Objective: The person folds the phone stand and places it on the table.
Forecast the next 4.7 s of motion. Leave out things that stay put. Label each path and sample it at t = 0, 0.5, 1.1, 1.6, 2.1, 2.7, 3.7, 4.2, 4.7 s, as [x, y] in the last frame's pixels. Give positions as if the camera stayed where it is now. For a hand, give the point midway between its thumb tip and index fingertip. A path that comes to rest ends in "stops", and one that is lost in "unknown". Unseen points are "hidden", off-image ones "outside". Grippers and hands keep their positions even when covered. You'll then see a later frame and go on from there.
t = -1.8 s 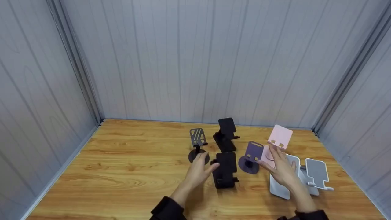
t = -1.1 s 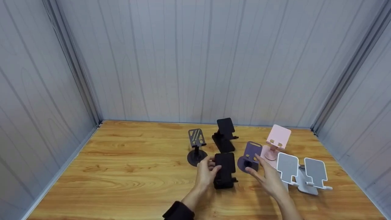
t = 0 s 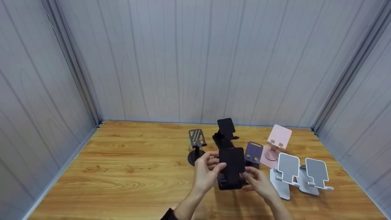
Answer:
black folding phone stand: [231, 168] [228, 165] [226, 169] [224, 169] [225, 171] [224, 173] [226, 171] [226, 171] [228, 173]
right hand: [239, 171] [230, 177] [226, 182] [225, 184] [228, 186] [229, 187] [229, 184] stops

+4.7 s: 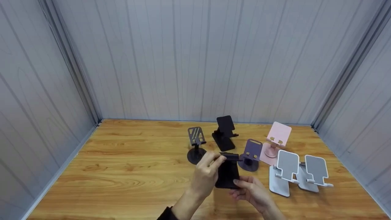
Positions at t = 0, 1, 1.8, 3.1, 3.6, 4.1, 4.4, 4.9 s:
black folding phone stand: [227, 170] [229, 169] [228, 169] [227, 166] [218, 167] [187, 163] [170, 161] [149, 157]
left hand: [222, 158] [222, 175] [219, 178] [217, 172] [206, 173] [174, 171] [157, 169] [135, 165]
right hand: [229, 179] [233, 179] [231, 176] [230, 174] [221, 175] [245, 163] [266, 155] [295, 151]

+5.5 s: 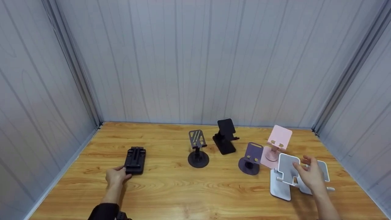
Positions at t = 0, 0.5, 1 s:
right hand: [298, 158] [295, 164] [294, 167]

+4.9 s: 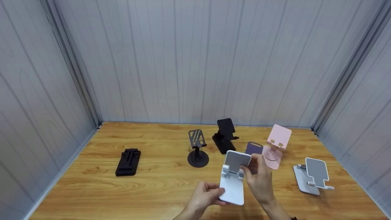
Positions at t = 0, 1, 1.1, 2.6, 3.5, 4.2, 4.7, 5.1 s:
white folding phone stand: [233, 177] [229, 184] [229, 184] [230, 180] [229, 178] [227, 179] [223, 174] [206, 162]
left hand: [224, 189] [221, 188] [221, 188] [222, 180] [223, 180] [221, 184] [215, 180] [197, 168]
right hand: [242, 161] [238, 175] [238, 178] [241, 176] [239, 171] [236, 173] [231, 169] [222, 158]

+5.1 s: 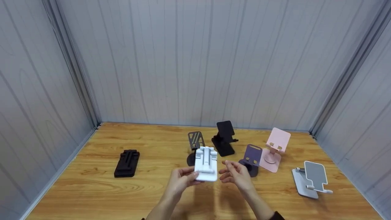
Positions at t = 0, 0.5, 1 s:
white folding phone stand: [206, 164] [182, 151] [163, 150]
left hand: [197, 170] [172, 158] [153, 157]
right hand: [222, 161] [211, 149] [204, 144]

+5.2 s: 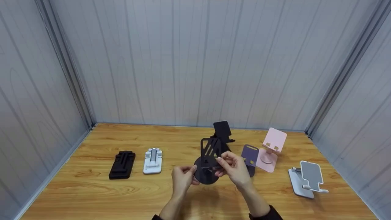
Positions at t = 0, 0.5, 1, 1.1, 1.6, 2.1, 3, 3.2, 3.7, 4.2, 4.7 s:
dark gray slotted round-base phone stand: [208, 161] [207, 166] [206, 170] [206, 170] [204, 173] [206, 173] [209, 172] [210, 171] [211, 171] stops
right hand: [216, 160] [213, 168] [211, 174] [211, 176] [210, 179] [211, 171] [214, 160] [214, 160] [215, 158] [220, 157] [216, 163]

